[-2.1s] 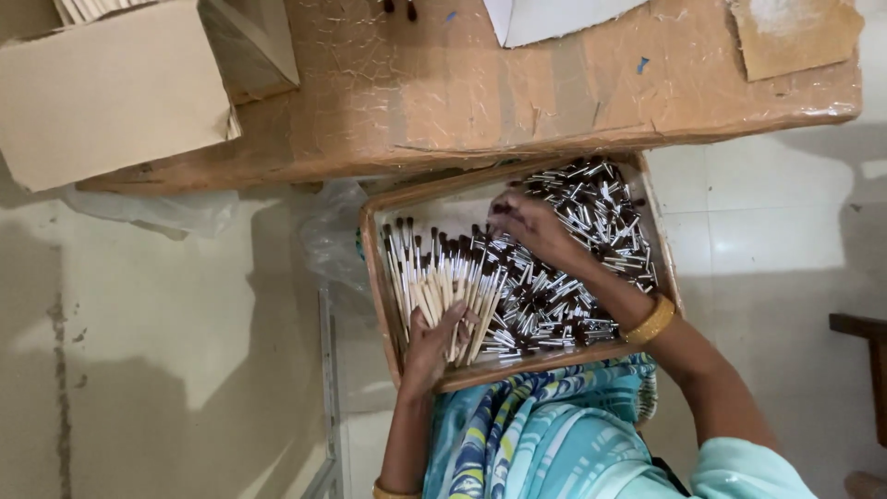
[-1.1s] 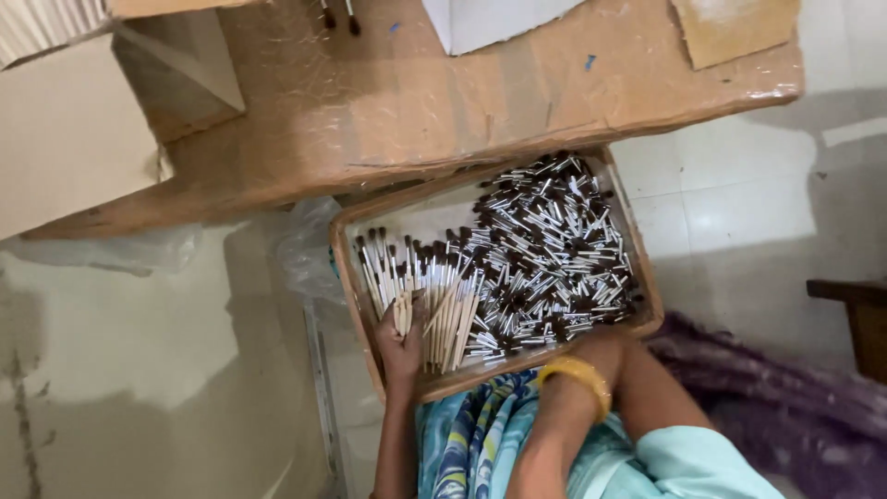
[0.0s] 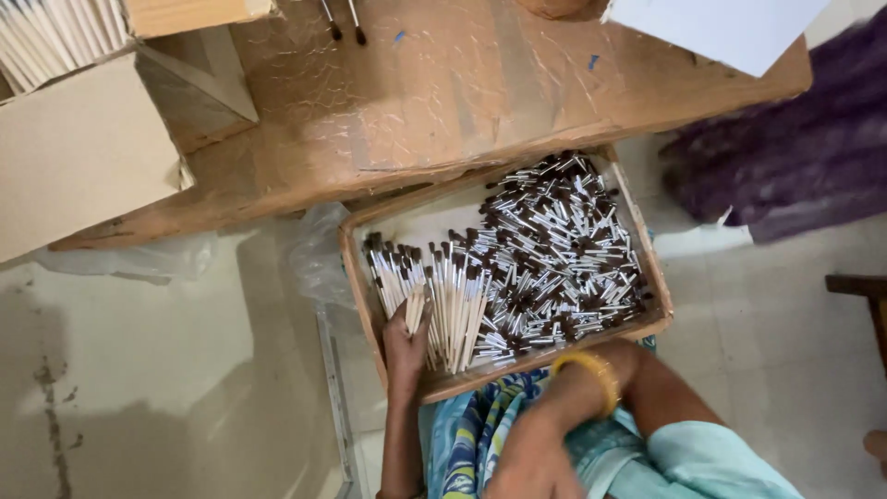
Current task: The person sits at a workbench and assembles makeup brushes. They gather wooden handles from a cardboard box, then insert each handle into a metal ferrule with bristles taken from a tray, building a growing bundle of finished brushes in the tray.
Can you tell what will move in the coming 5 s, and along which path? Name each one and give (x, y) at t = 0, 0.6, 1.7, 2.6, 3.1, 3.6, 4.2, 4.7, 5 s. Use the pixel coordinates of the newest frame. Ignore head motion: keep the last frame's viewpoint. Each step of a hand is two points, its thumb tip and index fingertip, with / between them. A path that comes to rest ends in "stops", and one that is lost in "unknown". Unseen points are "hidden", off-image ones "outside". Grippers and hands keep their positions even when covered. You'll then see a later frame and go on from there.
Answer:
bundle of wooden handles: (413, 313) (402, 316) (454, 322) (421, 303) (456, 312) (410, 324) (437, 312) (418, 323) (413, 319)
brush head with metal ferrule: hidden hidden hidden hidden hidden (458, 224) (476, 271) hidden hidden
left hand: (428, 308)/(423, 295) (422, 313)/(422, 304) (453, 323)/(454, 302) (449, 303)/(456, 288) (452, 319)/(449, 293) (432, 324)/(426, 310) (460, 311)/(463, 304) (434, 328)/(435, 313) (437, 317)/(438, 297)
right hand: (529, 497)/outside (513, 217)/(505, 223) (470, 266)/(471, 271) (478, 250)/(473, 248) (466, 262)/(466, 259) (471, 229)/(463, 220) (474, 264)/(474, 267) (456, 230)/(465, 240) (461, 236)/(458, 226)

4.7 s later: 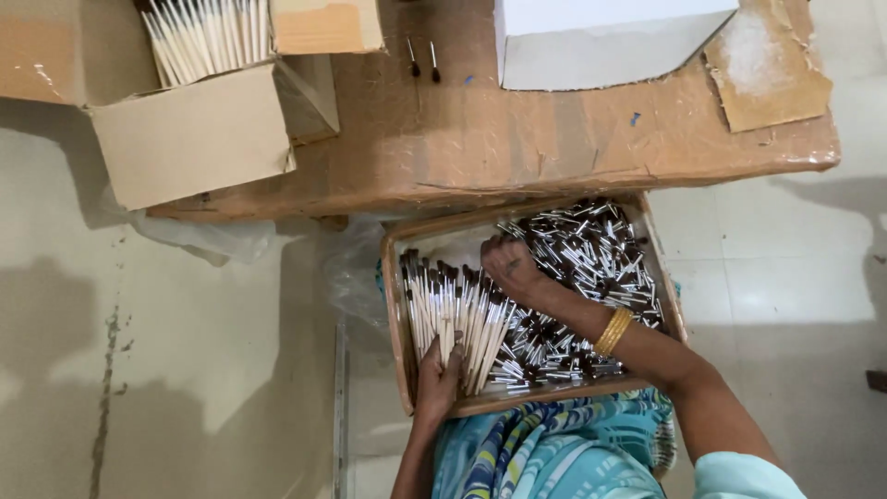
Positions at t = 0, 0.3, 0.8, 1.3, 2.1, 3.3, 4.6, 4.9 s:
bundle of wooden handles: (446, 340) (445, 333) (461, 324) (456, 345) (466, 326) (448, 338) (476, 334) (491, 345)
brush head with metal ferrule: hidden (496, 254) (504, 295) hidden hidden hidden hidden hidden
brush head with metal ferrule: hidden hidden hidden (479, 248) (514, 284) hidden hidden hidden
brush head with metal ferrule: hidden hidden hidden hidden hidden hidden (536, 296) (515, 312)
left hand: (461, 346)/(463, 333) (467, 333)/(469, 315) (486, 328)/(488, 323) (461, 357)/(457, 336) (489, 327)/(497, 317) (464, 338)/(467, 332) (499, 335)/(500, 332) (523, 353)/(520, 349)
right hand: (489, 259)/(497, 269) (497, 261)/(495, 252) (501, 295)/(501, 297) (493, 264)/(491, 251) (518, 275)/(513, 280) (513, 246)/(511, 232) (538, 292)/(533, 295) (519, 317)/(521, 324)

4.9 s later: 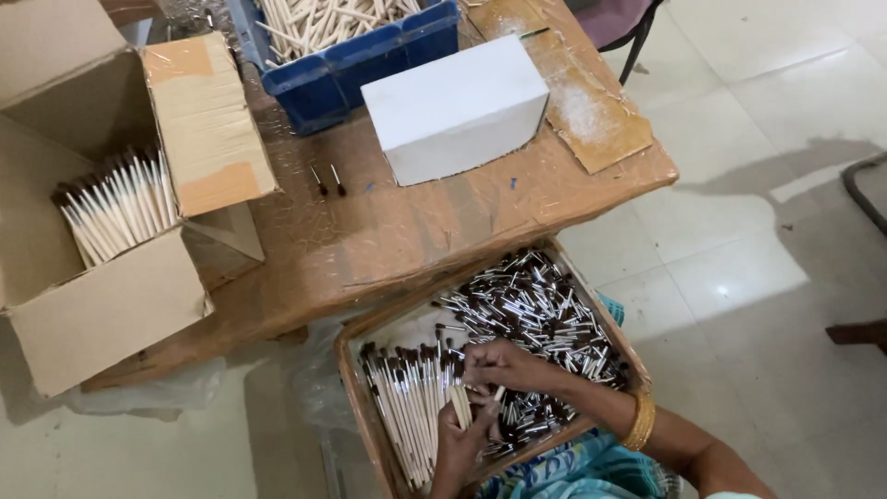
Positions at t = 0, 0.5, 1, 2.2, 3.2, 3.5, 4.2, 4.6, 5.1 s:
bundle of wooden handles: (460, 408) (445, 392) (448, 390) (431, 390) (421, 402) (422, 399) (407, 416) (425, 390) (428, 404)
left hand: (491, 405)/(489, 403) (475, 387)/(471, 372) (471, 386)/(474, 373) (448, 378)/(453, 362) (440, 391)/(448, 382) (439, 394)/(444, 384) (421, 412)/(427, 404) (442, 386)/(446, 373) (441, 406)/(437, 395)
right hand: (473, 372)/(478, 378) (493, 331)/(492, 333) (492, 332)/(492, 336) (586, 176)/(620, 152) (513, 206)/(514, 202) (513, 211)/(508, 208) (464, 332)/(458, 332) (456, 325)/(454, 331) (467, 348)/(468, 349)

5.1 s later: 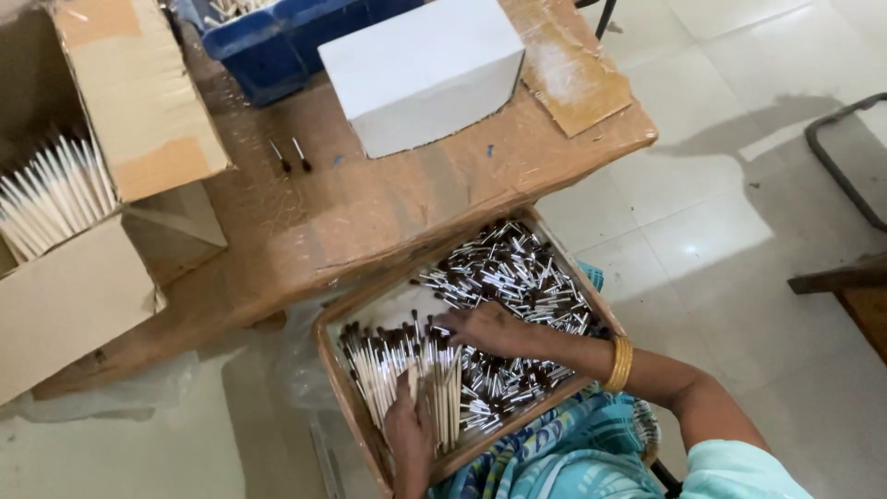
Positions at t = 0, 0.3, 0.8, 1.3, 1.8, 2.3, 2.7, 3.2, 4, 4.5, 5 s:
bundle of wooden handles: (413, 384) (387, 390) (383, 386) (395, 394) (389, 393) (411, 357) (423, 365) (415, 388) (401, 365) (398, 378) (407, 355)
brush head with metal ferrule: hidden hidden hidden hidden (433, 298) (442, 301) (448, 316) hidden hidden hidden hidden
left hand: (427, 385)/(422, 374) (400, 388)/(403, 378) (398, 381)/(405, 373) (407, 390)/(411, 379) (399, 387)/(395, 381) (426, 360)/(434, 345) (438, 366)/(440, 355) (423, 389)/(418, 379) (426, 359)/(430, 347) (411, 388)/(402, 370) (416, 357)/(401, 356)
right hand: (452, 326)/(453, 326) (476, 311)/(487, 317) (443, 367)/(436, 369) (419, 325)/(414, 296) (454, 296)/(432, 288) (442, 293)/(441, 296) (439, 317)/(443, 320) (437, 282)/(434, 271) (436, 316)/(434, 317) (425, 300)/(423, 299) (417, 287)/(419, 285)

